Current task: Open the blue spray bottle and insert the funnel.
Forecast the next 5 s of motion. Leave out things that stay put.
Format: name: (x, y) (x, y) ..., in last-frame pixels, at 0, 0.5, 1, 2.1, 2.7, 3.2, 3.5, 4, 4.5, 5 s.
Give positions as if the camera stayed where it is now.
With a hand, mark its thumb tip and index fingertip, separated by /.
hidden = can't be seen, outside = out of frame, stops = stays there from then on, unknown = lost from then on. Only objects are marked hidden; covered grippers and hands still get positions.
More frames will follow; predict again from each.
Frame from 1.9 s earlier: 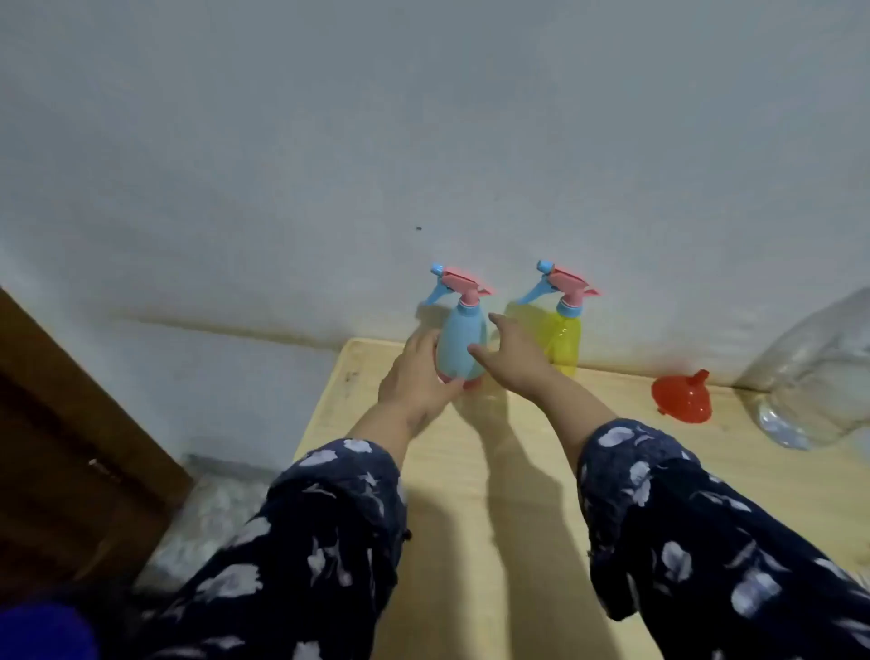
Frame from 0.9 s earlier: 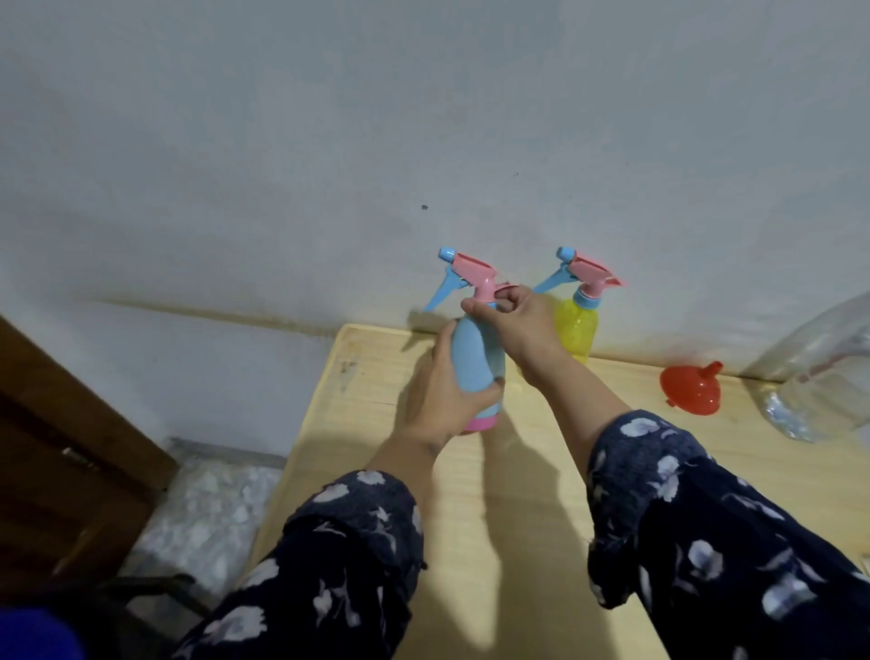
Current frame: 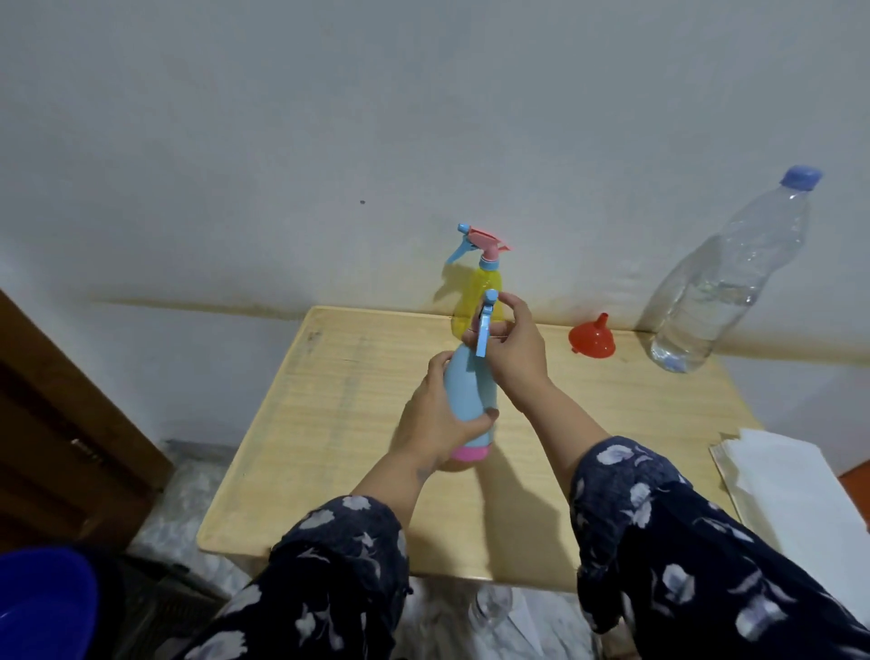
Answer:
blue spray bottle body: (470, 399) (490, 396) (487, 382) (476, 392) (508, 373) (517, 340) (517, 332) (500, 341) (465, 359) (473, 383)
pink and blue trigger spray head: (487, 316) (509, 294) (515, 293) (548, 425) (543, 448) stops
red funnel: (593, 339) (593, 339) (593, 339) (593, 339) (593, 339) (593, 339) (591, 336) (579, 328) (541, 340) (528, 331)
left hand: (499, 413)/(454, 352) (521, 419)/(475, 350) (522, 405)/(478, 339) (498, 421)/(463, 355) (533, 405)/(495, 338) (538, 366)/(509, 303) (538, 356)/(512, 297) (521, 362)/(494, 304) (471, 385)/(464, 325) (484, 416)/(465, 347)
right hand: (463, 331)/(493, 292) (482, 317)/(492, 332) (481, 307)/(508, 311) (561, 455)/(546, 451) (550, 467)/(557, 477) (604, 362)/(619, 353) (580, 337)/(611, 326) (562, 326)/(590, 306) (532, 357)/(544, 319) (507, 346)/(514, 293)

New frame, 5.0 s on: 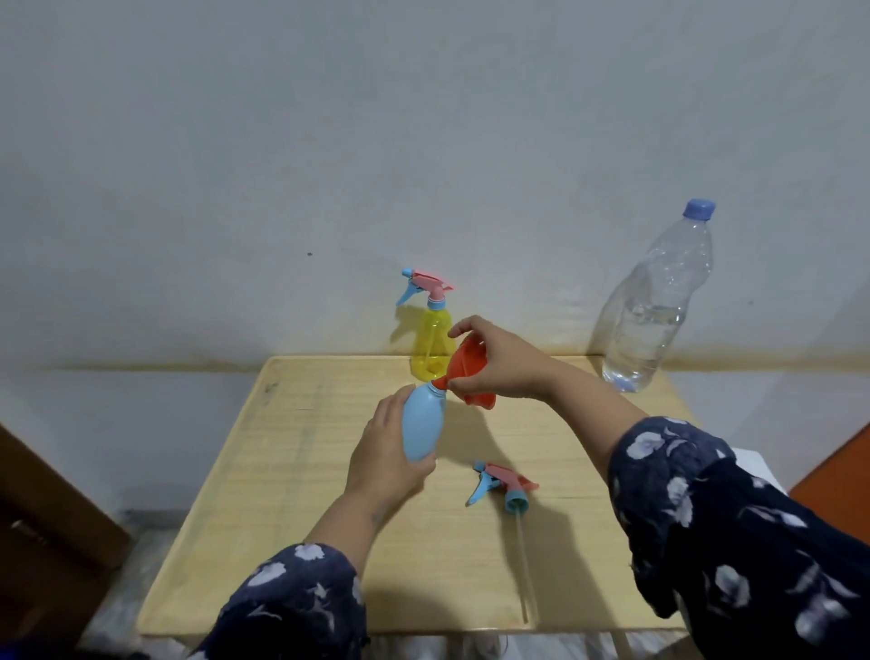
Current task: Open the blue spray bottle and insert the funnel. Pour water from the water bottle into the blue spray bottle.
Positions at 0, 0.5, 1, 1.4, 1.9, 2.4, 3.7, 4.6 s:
blue spray bottle body: (423, 423) (425, 429) (423, 477) stops
red funnel: (468, 367) (428, 359) (406, 411) (410, 416) (423, 415) stops
clear plastic water bottle: (659, 303) (659, 303) (659, 303) (659, 303) (659, 303) (659, 303) (631, 374) (680, 404)
blue water bottle cap: (699, 210) (699, 210) (699, 210) (699, 210) (699, 210) (699, 210) (675, 267) (729, 294)
left hand: (435, 456)/(412, 388) (447, 454)/(413, 398) (452, 497)/(402, 432) (357, 454)/(374, 421) (478, 340)/(486, 317) (642, 333)/(630, 296) (653, 419)/(594, 353) (747, 375)/(669, 295)
right hand: (445, 385)/(451, 332) (396, 368)/(411, 335) (367, 434)/(390, 380) (377, 406)/(399, 369) (541, 380)/(547, 359) (688, 331)/(704, 292) (615, 359)/(687, 289) (708, 263)/(728, 288)

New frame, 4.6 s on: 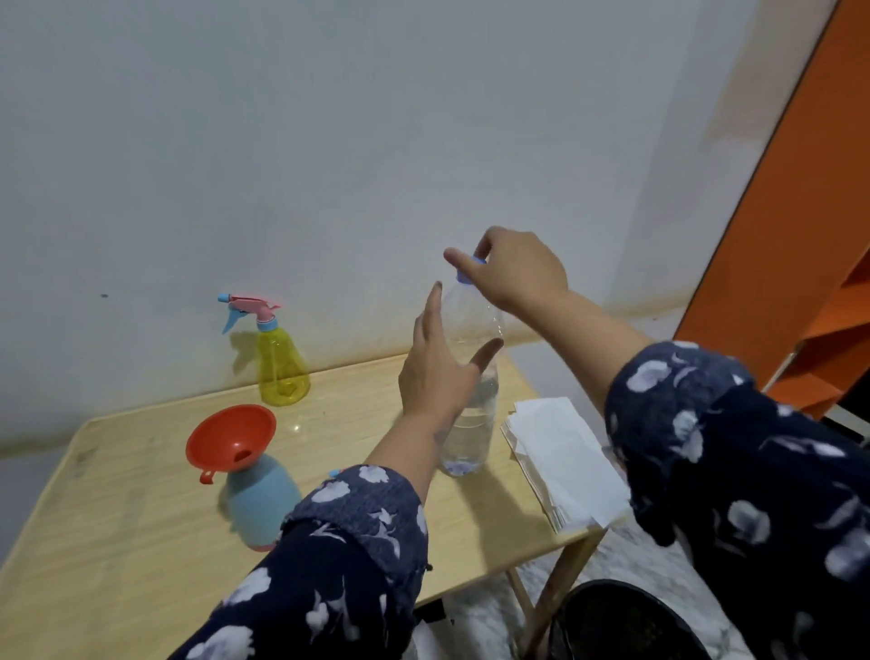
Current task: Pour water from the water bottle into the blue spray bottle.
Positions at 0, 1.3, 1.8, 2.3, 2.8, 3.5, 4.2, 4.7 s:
clear plastic water bottle: (469, 370) (470, 372) (468, 370) (465, 365) (429, 386) (418, 432) (396, 425) (403, 428)
blue water bottle cap: (469, 271) (517, 417) (496, 495) stops
left hand: (502, 335)/(438, 279) (483, 343)/(447, 291) (482, 347)/(445, 293) (474, 347)/(441, 292) (320, 468)/(312, 448) (282, 480)/(236, 465) (279, 481)/(238, 476) (278, 481)/(235, 472)
right hand: (452, 248)/(479, 266) (519, 413)/(519, 410) (491, 496)/(494, 463) (434, 388)/(495, 326) (409, 387)/(424, 298) (393, 445)/(328, 366) (380, 443)/(304, 372) (384, 443)/(312, 369)

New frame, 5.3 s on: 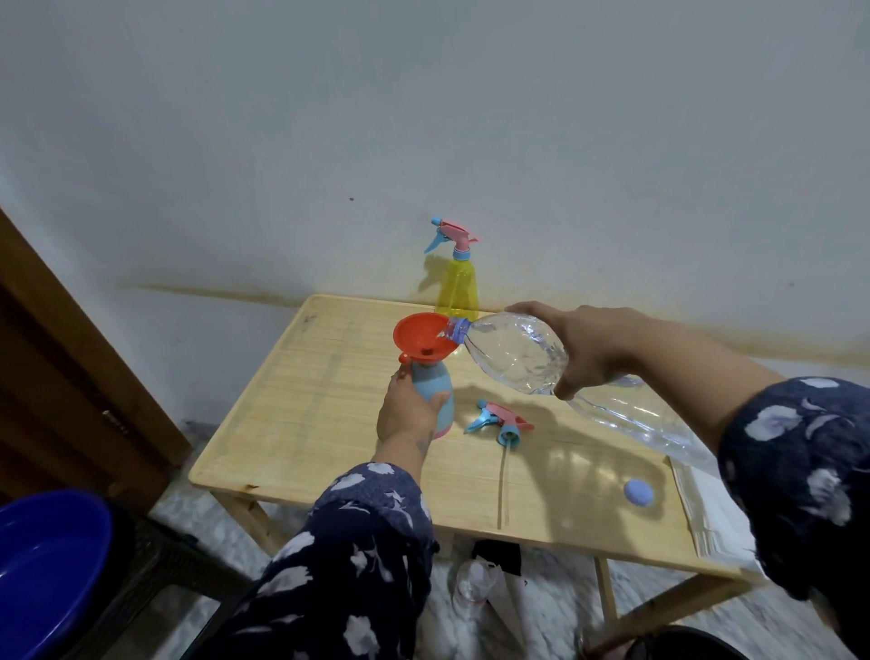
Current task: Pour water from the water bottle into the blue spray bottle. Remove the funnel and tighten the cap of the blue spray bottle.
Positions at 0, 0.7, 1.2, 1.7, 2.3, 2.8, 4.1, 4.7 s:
red funnel: (426, 337) (426, 337) (426, 337) (426, 337) (426, 337) (426, 337) (521, 369) (535, 382)
clear plastic water bottle: (582, 380) (583, 380) (592, 395) (649, 338) (668, 336) (671, 321) stops
right hand: (557, 391)/(509, 302) (561, 392)/(511, 303) (548, 385)/(537, 282) (615, 328)/(706, 257) (622, 335)/(730, 294) (546, 398)/(624, 365) (497, 370)/(549, 356) (529, 393)/(580, 376)

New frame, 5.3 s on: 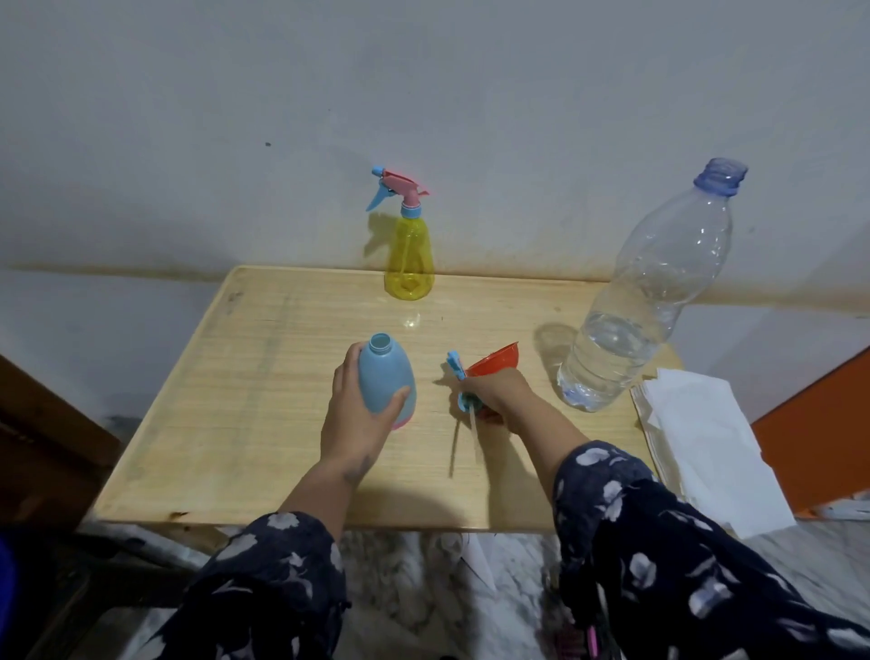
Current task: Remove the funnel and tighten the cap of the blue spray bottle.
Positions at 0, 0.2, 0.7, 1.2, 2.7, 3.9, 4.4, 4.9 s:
blue spray bottle body: (386, 380) (387, 377) (398, 376) (401, 336) (401, 315) (404, 312) (397, 318) (404, 315)
pink and blue trigger spray head: (462, 377) (464, 344) (472, 180) (439, 149) (389, 182) (393, 156) (415, 190) (422, 201)
left hand: (405, 388)/(360, 338) (411, 393)/(366, 342) (423, 389)/(392, 327) (428, 346)/(389, 279) (437, 313)/(395, 234) (436, 310)/(400, 233) (436, 320)/(392, 238) (436, 315)/(390, 240)
right hand: (458, 385)/(467, 397) (459, 359)/(460, 370) (460, 209)/(475, 187) (416, 172)/(452, 142) (393, 238)/(397, 171) (397, 207)/(392, 122) (404, 230)/(400, 160) (387, 239)/(399, 168)

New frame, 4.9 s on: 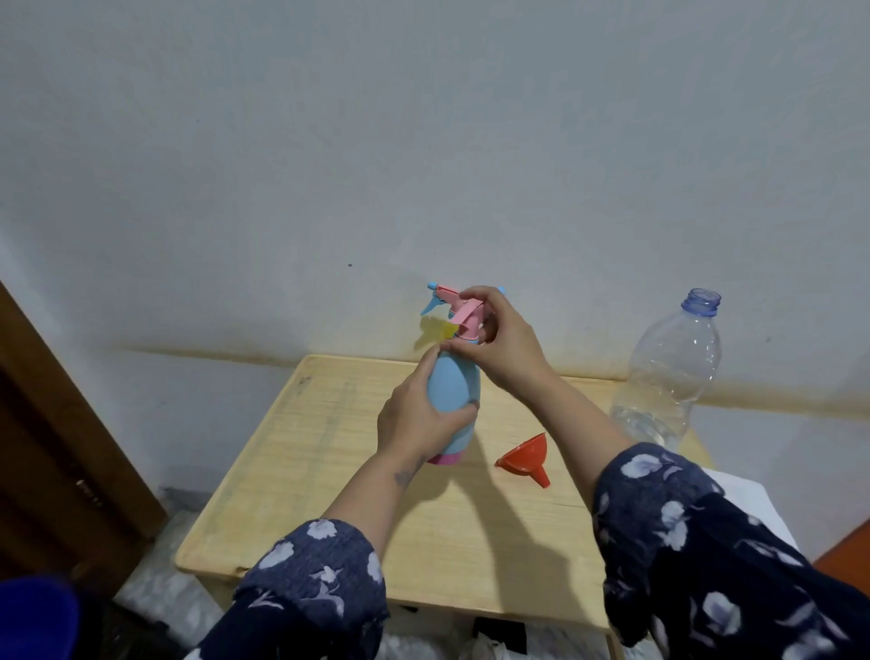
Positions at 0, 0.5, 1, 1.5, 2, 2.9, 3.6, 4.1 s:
blue spray bottle body: (453, 399) (464, 391) (459, 382) (452, 377) (447, 417) outside outside (370, 560)
pink and blue trigger spray head: (470, 314) (478, 318) (471, 306) (461, 296) (470, 327) (501, 605) (379, 581) (403, 437)
left hand: (478, 400)/(444, 341) (484, 395)/(446, 341) (478, 382)/(441, 335) (485, 406)/(436, 343) (474, 445)/(432, 378) (372, 551)/(383, 534) (318, 543)/(331, 528) (363, 487)/(379, 503)
right hand: (444, 341)/(455, 292) (450, 328)/(464, 298) (458, 333)/(455, 283) (454, 327)/(450, 274) (440, 324)/(488, 297) (476, 576)/(476, 576) (352, 557)/(353, 560) (379, 418)/(392, 396)

